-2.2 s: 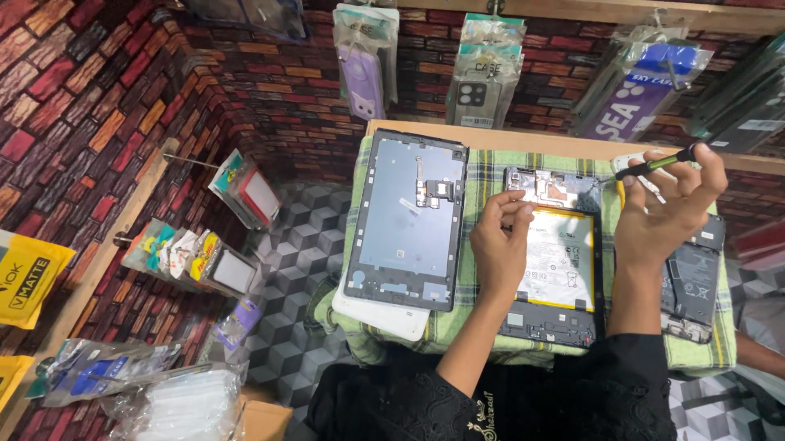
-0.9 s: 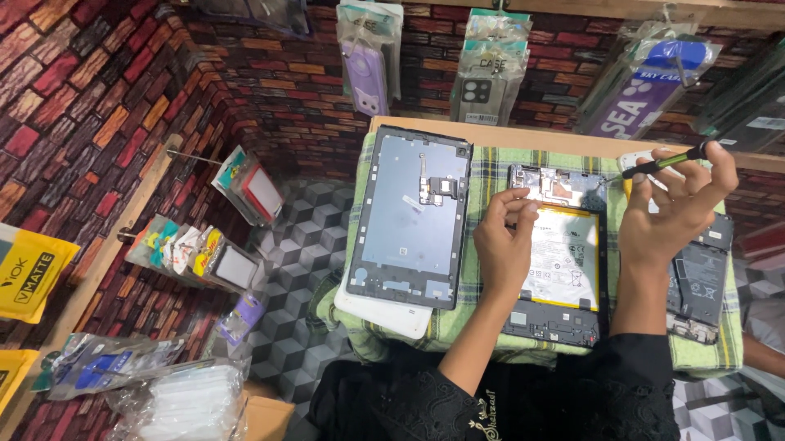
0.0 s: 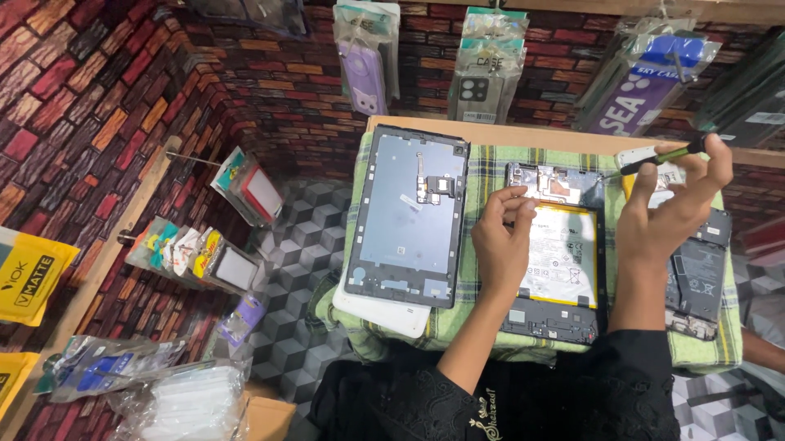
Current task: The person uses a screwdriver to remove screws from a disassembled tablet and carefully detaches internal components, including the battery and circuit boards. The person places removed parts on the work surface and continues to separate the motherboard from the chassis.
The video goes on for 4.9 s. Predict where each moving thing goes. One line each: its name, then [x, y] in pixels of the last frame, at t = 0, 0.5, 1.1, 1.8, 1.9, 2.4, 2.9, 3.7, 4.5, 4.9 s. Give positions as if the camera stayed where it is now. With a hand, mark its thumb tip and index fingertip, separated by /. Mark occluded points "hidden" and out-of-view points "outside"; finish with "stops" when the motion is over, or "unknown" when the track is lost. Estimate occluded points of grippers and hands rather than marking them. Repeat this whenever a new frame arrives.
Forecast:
left hand: [532, 202]/[525, 193] [529, 203]/[523, 193] [526, 203]/[520, 191] [529, 203]/[522, 191] [542, 210]/[536, 197] [557, 223]/[556, 218] [558, 221]/[556, 219] [557, 221]/[555, 219] [512, 201]/[512, 195] [510, 206]/[512, 199]
right hand: [650, 168]/[704, 148] [635, 169]/[696, 153] [638, 169]/[690, 155] [635, 165]/[689, 151] [641, 162]/[696, 153] [635, 166]/[691, 151] [645, 166]/[696, 154] [637, 172]/[699, 154] [631, 161]/[691, 162] [648, 167]/[733, 160]

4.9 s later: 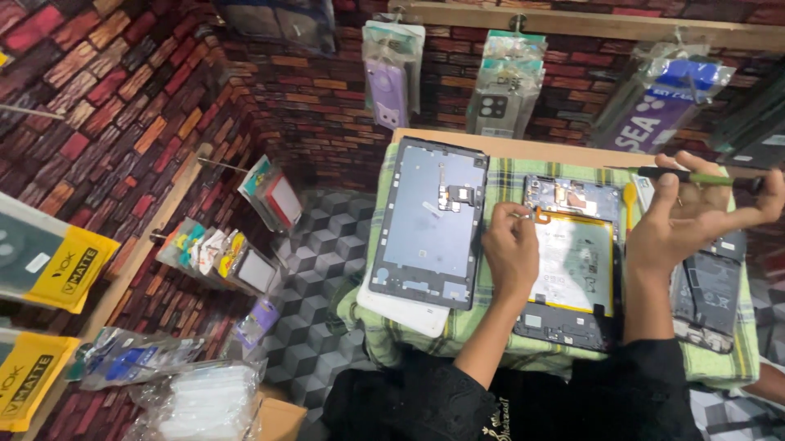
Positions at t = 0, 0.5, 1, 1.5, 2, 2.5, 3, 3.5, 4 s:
black and green screwdriver: [682, 175] [476, 194] [480, 195] [484, 195] [481, 207] [479, 206] [599, 189] [578, 215] [591, 210]
small metal shield bracket: [455, 194] [459, 194] [450, 192] [457, 218] [460, 218] [457, 209] [566, 183] [547, 193] [555, 180]
left hand: [525, 220]/[526, 213] [555, 225]/[538, 211] [550, 227]/[530, 209] [547, 224]/[530, 207] [553, 234]/[534, 209] [547, 234]/[524, 208] [534, 213]/[535, 206] [525, 214]/[525, 205] [521, 216]/[523, 207]
right hand: [663, 186]/[748, 180] [480, 206]/[477, 168] [470, 206]/[469, 175] [484, 200]/[473, 183] [476, 240]/[463, 199] [471, 226]/[467, 193] [579, 194]/[584, 172] [543, 215]/[560, 207] [578, 210]/[577, 196]

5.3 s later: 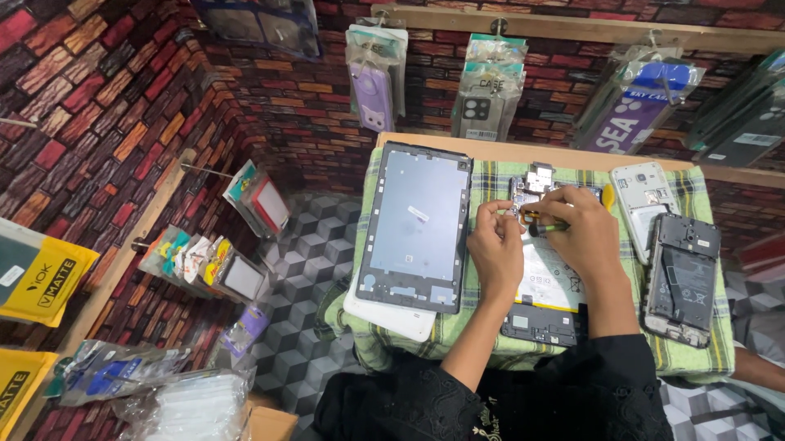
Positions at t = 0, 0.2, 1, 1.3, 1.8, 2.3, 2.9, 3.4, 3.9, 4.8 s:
black and green screwdriver: [556, 228] [556, 228] [554, 228] [544, 226] [558, 228] [563, 239] [564, 231] [574, 229] [559, 228] [562, 232]
right hand: [552, 223]/[529, 207] [553, 225]/[528, 208] [552, 226]/[526, 208] [551, 226]/[528, 213] [547, 222]/[530, 205] [541, 238]/[534, 206] [549, 238]/[540, 210] [558, 216]/[547, 199] [558, 227]/[534, 206] [541, 217]/[537, 204]

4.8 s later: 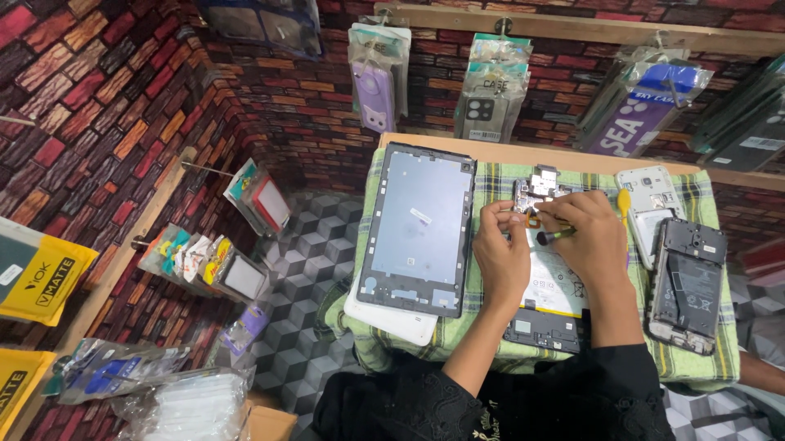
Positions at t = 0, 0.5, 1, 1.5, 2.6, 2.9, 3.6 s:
black and green screwdriver: [564, 234] [561, 235] [555, 228] [560, 220] [529, 231] [542, 229] [553, 225]
left hand: [516, 218]/[513, 206] [516, 219]/[512, 206] [513, 219]/[509, 203] [515, 219]/[510, 202] [498, 218]/[501, 202] [511, 218]/[507, 204] [508, 222]/[504, 204]
right hand: [544, 218]/[539, 205] [552, 225]/[535, 210] [542, 216]/[538, 208] [548, 216]/[538, 201] [538, 221]/[532, 213] [548, 226]/[533, 210] [555, 230]/[533, 208]

